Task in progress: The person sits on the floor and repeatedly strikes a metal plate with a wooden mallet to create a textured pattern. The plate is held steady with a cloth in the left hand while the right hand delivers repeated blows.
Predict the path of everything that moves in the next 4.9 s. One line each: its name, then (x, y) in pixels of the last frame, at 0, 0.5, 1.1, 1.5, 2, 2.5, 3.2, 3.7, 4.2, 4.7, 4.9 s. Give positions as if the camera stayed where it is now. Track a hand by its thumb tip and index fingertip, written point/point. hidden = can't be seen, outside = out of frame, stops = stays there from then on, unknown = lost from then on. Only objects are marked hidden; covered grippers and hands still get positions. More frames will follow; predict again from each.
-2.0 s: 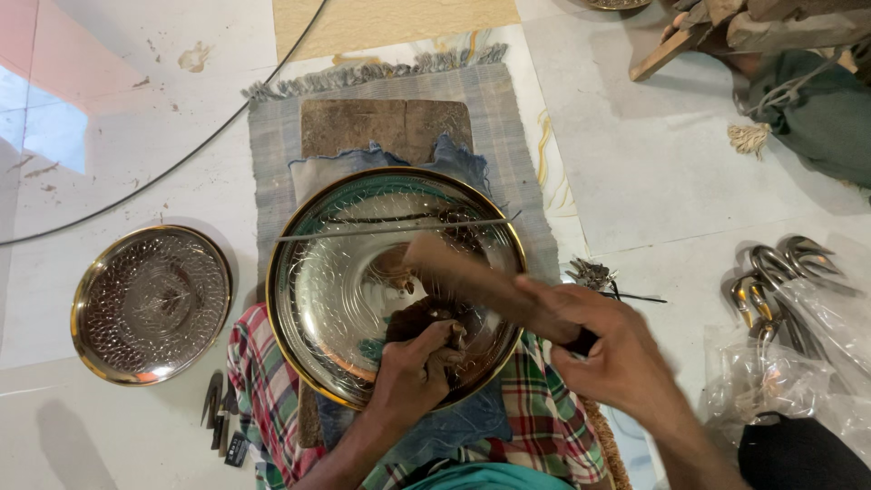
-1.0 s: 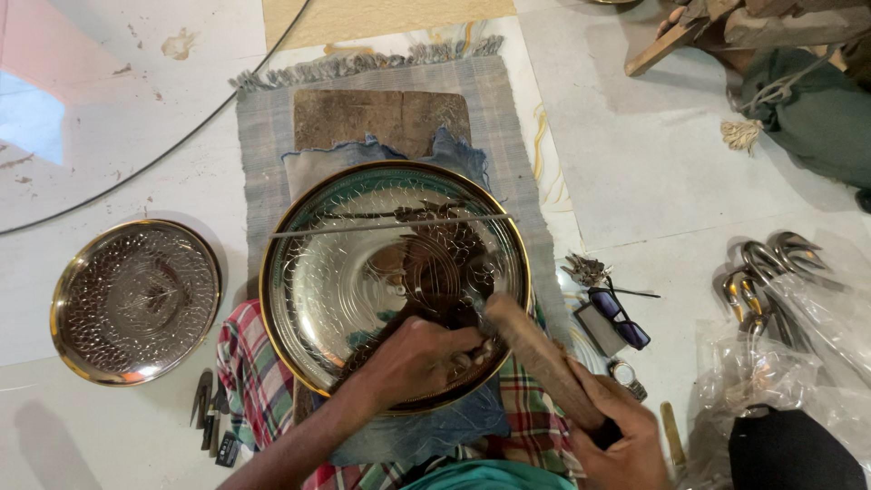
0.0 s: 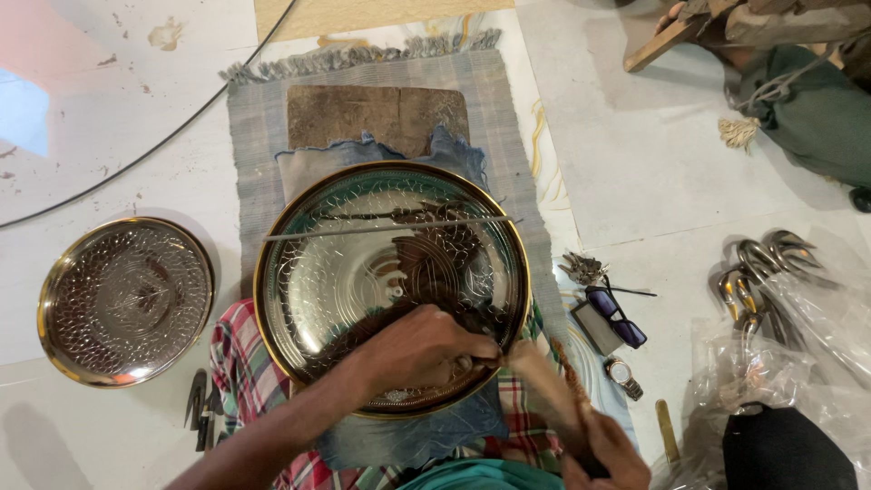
wooden stick mallet: (558, 406) (515, 314) (500, 307) (476, 307) (522, 303) (522, 287) (548, 363) (566, 404) (569, 341) (517, 314) (524, 318)
small metal chisel: (487, 361) (459, 337) (414, 331) (414, 318) (423, 317) (432, 315) (479, 338) (486, 351) (462, 342) (438, 333) (415, 315)
left hand: (442, 357)/(492, 361) (447, 364)/(462, 328) (421, 347)/(426, 327) (425, 349)/(431, 328) (422, 348)/(426, 321) (423, 352)/(439, 328) (444, 343)/(486, 336) (436, 345)/(488, 346) (432, 351)/(445, 318) (430, 363)/(437, 330) (416, 339)/(429, 325)
right hand: (573, 442)/(587, 399) (574, 371)/(541, 300) (526, 367)/(509, 297) (521, 355)/(491, 292) (553, 344)/(459, 292) (570, 330)/(524, 250) (545, 416)/(560, 352) (570, 430)/(588, 390) (594, 377)/(550, 318) (556, 353)/(502, 279) (553, 361)/(509, 279)

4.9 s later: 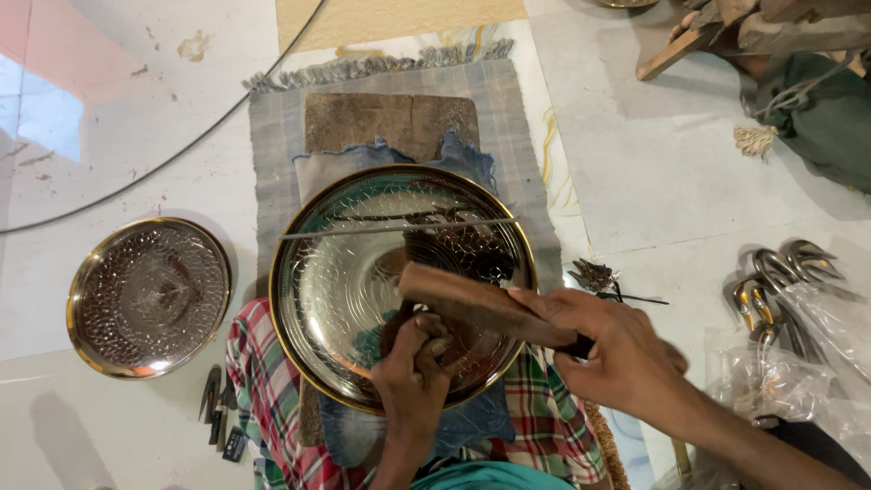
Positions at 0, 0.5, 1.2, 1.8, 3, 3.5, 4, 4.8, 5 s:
wooden stick mallet: (531, 321) (545, 305) (549, 338) (553, 357) (579, 316) (551, 317) (541, 337) (566, 343) (564, 376)
small metal chisel: (423, 317) (443, 319) (467, 320) hidden (437, 337) (453, 328) (469, 319) (440, 338) (484, 334)
left hand: (424, 340)/(437, 328) (424, 338)/(432, 323) (453, 344)/(468, 322) (470, 349)/(468, 330) (433, 344)/(439, 328) (426, 348)/(430, 321) (460, 346)/(470, 315) (455, 331)/(464, 332) (456, 343)/(488, 342)
right hand: (559, 365)/(517, 283) (571, 342)/(485, 279) (576, 396)/(563, 322) (588, 404)/(577, 347) (576, 356)/(502, 273) (575, 345)/(488, 293) (567, 388)/(561, 323) (547, 393)/(571, 340) (554, 423)/(576, 366)

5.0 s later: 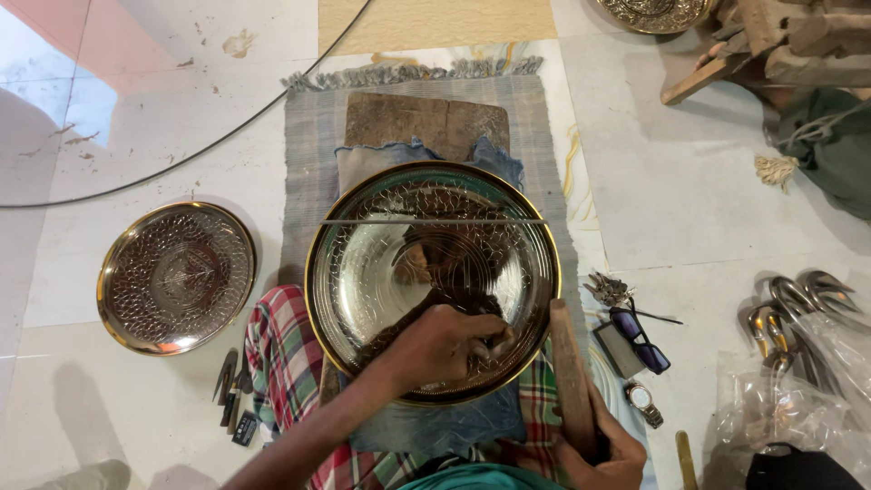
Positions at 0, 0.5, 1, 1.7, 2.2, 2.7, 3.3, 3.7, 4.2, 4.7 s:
wooden stick mallet: (573, 388) (564, 416) (556, 422) (555, 433) (551, 406) (565, 337) (551, 313) (556, 316) (559, 308) (517, 314)
small metal chisel: (498, 338) (510, 358) (510, 365) (506, 373) (497, 349) (462, 334) hidden hidden hidden hidden
left hand: (469, 344)/(501, 345) (480, 347)/(520, 361) (483, 352)/(519, 365) (488, 360)/(522, 381) (467, 358)/(508, 351) (438, 355)/(460, 324) (443, 365)/(438, 335) (441, 353)/(440, 334) (443, 351)/(444, 328) (432, 362)/(428, 321)
right hand: (560, 434)/(586, 379) (555, 451)/(582, 404) (548, 453)/(570, 403) (551, 461)/(567, 410) (564, 448)/(577, 400) (590, 392)/(586, 319) (581, 348)/(502, 284) (570, 351)/(486, 276) (575, 351)/(480, 288) (554, 354)/(493, 283)

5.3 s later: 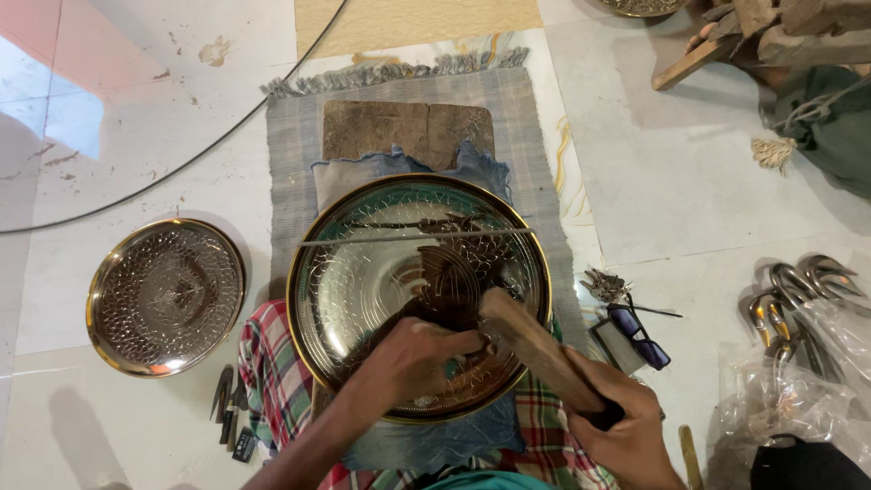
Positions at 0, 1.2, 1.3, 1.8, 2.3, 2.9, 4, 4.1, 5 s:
wooden stick mallet: (551, 362) (543, 304) (515, 311) (513, 304) (558, 345) (544, 334) (542, 324) (509, 317) (598, 386)
small metal chisel: (482, 344) hidden hidden (431, 342) (443, 341) (457, 340) (415, 354) (410, 356) (517, 360)
left hand: (451, 365)/(480, 347) (429, 366)/(419, 339) (433, 373)/(424, 345) (433, 375)/(434, 342) (441, 368)/(456, 346) (433, 365)/(459, 330) (429, 371)/(431, 352) (420, 357)/(417, 347) (478, 349)/(527, 358)
right hand: (576, 415)/(574, 351) (575, 323)/(468, 296) (543, 340)/(437, 297) (549, 339)/(460, 277) (593, 385)/(531, 310) (583, 390)/(554, 319) (578, 360)/(494, 301) (556, 352)/(486, 290) (568, 398)/(587, 399)

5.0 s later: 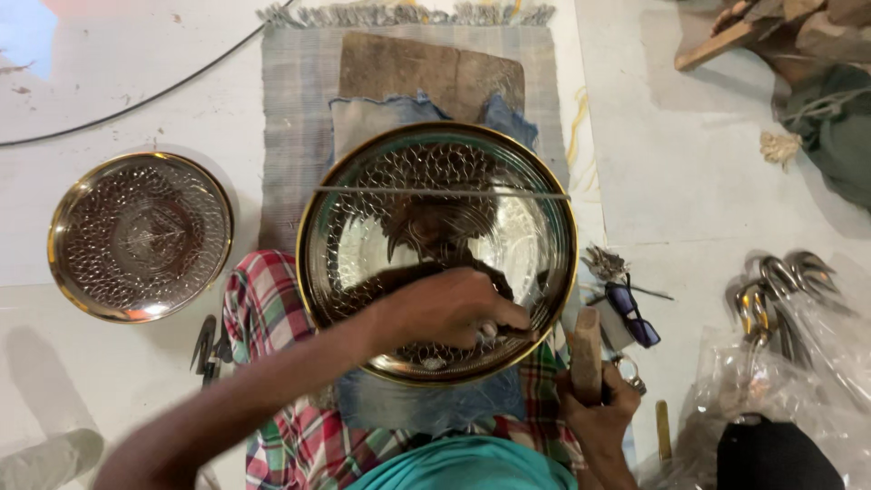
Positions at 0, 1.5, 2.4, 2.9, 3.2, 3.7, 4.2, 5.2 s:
wooden stick mallet: (587, 361) (608, 342) (602, 356) (566, 342) (565, 335) (544, 347) (625, 361) (535, 267)
small metal chisel: (514, 331) (445, 260) (483, 259) (518, 280) (521, 300) (513, 319) (518, 298) (470, 264)
left hand: (476, 318)/(525, 330) (433, 258)/(450, 250) (489, 271)/(494, 260) (487, 276)/(532, 280) (495, 293)/(542, 305) (491, 314)/(517, 326) (475, 283)/(531, 292) (455, 271)/(483, 250)
right hand: (557, 370)/(575, 372) (558, 348)/(564, 342) (535, 355)/(561, 336) (529, 386)/(549, 363) (536, 379)/(552, 368) (511, 369)/(529, 363) (551, 379)/(565, 378) (608, 333)/(607, 295)

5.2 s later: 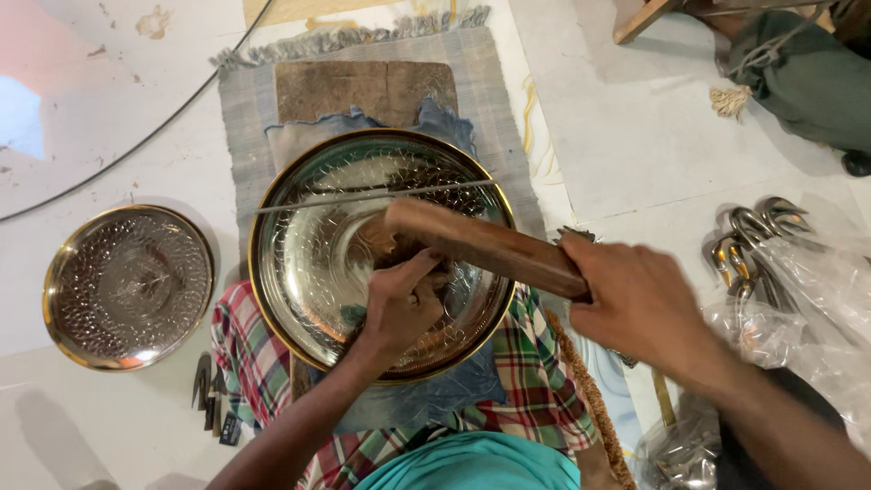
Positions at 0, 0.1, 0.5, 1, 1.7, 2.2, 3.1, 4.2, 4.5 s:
wooden stick mallet: (504, 253) (498, 249) (534, 289) (564, 309) (593, 346) (513, 259) (498, 247) (531, 340) (529, 269)
small metal chisel: (440, 261) (444, 247) (475, 266) (491, 291) (485, 296) (455, 265) (453, 270) (471, 302) (461, 282)
left hand: (427, 270)/(449, 245) (429, 266)/(453, 242) (438, 282)/(479, 254) (448, 286)/(500, 285) (447, 293)/(496, 291) (431, 287)/(465, 257) (429, 288)/(456, 259) (445, 307)/(489, 301) (431, 299)/(457, 278)
right hand: (582, 306)/(575, 269) (534, 320)/(537, 291) (515, 362)/(529, 326) (536, 360)/(548, 339) (534, 370)/(550, 358) (556, 319)/(562, 278) (524, 318)/(528, 281) (538, 400)/(546, 353) (569, 337)/(572, 299)

